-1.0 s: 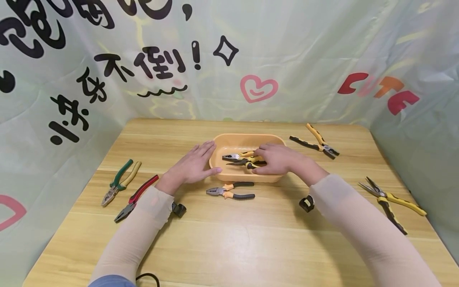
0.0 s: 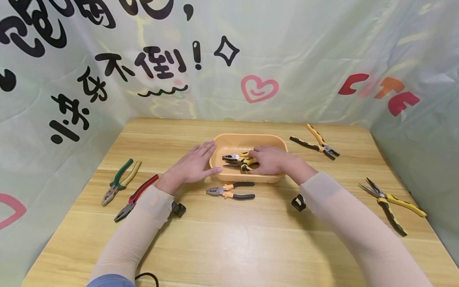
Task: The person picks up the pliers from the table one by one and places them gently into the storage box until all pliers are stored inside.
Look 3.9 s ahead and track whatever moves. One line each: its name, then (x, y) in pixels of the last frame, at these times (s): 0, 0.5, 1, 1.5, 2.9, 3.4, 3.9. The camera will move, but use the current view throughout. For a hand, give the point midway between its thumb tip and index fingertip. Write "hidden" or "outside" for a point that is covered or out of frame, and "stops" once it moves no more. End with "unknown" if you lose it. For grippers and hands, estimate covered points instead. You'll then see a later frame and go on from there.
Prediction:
right hand: (251, 165) (250, 165) (249, 165) (250, 165) (256, 160) (261, 160) (267, 159)

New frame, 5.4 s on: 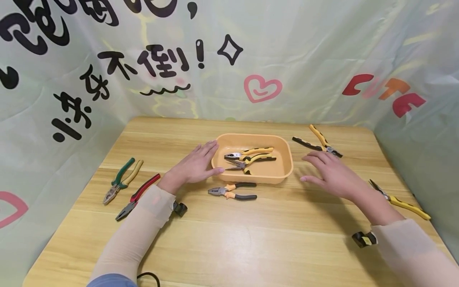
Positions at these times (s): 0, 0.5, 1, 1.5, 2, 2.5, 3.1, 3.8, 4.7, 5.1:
yellow and black needle-nose pliers: (393, 201) (393, 201) (393, 201) (393, 201) (393, 201) (390, 207) (391, 207) (387, 204) (384, 202) (379, 199)
right hand: (307, 169) (320, 175) (340, 181) (362, 188) (376, 196) (389, 203) (393, 206) (395, 207) (389, 206) (385, 202)

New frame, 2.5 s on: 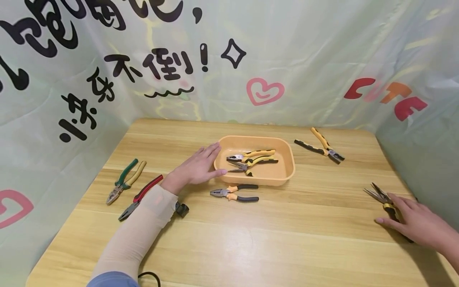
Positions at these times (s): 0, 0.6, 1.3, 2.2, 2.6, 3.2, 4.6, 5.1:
yellow and black needle-nose pliers: (392, 206) (393, 206) (389, 204) (385, 202) (380, 198) (374, 189) (348, 170) (339, 163)
right hand: (391, 206) (396, 209) (398, 210) (391, 209) (387, 205) (378, 194) (346, 175) (334, 167)

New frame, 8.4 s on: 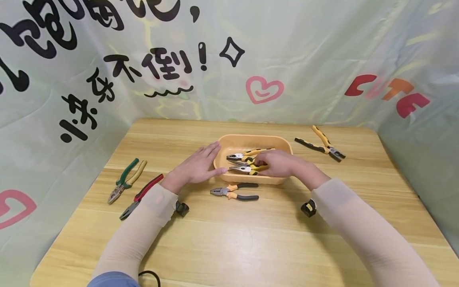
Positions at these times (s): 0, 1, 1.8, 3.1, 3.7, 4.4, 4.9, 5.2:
right hand: (261, 170) (262, 166) (271, 158) (308, 153) (319, 148) (326, 144) (330, 147) (329, 147)

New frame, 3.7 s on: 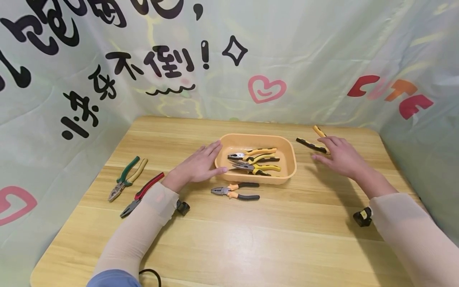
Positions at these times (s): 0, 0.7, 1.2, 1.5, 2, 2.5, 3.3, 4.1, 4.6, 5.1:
right hand: (321, 148) (328, 145) (331, 148) (331, 148) (330, 150) (328, 152) (324, 149) (322, 151) stops

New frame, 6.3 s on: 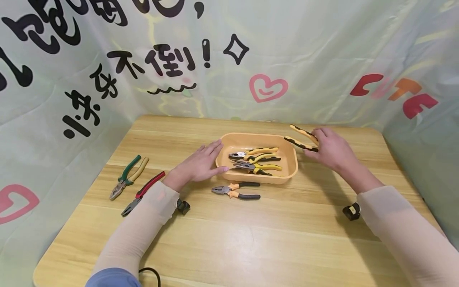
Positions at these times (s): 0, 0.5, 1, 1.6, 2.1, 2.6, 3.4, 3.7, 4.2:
orange-yellow and black combination pliers: (311, 143) (300, 141) (291, 141) (273, 144) (265, 149) (255, 150) stops
right hand: (314, 144) (303, 144) (293, 143) (275, 147) (265, 151) (256, 150) stops

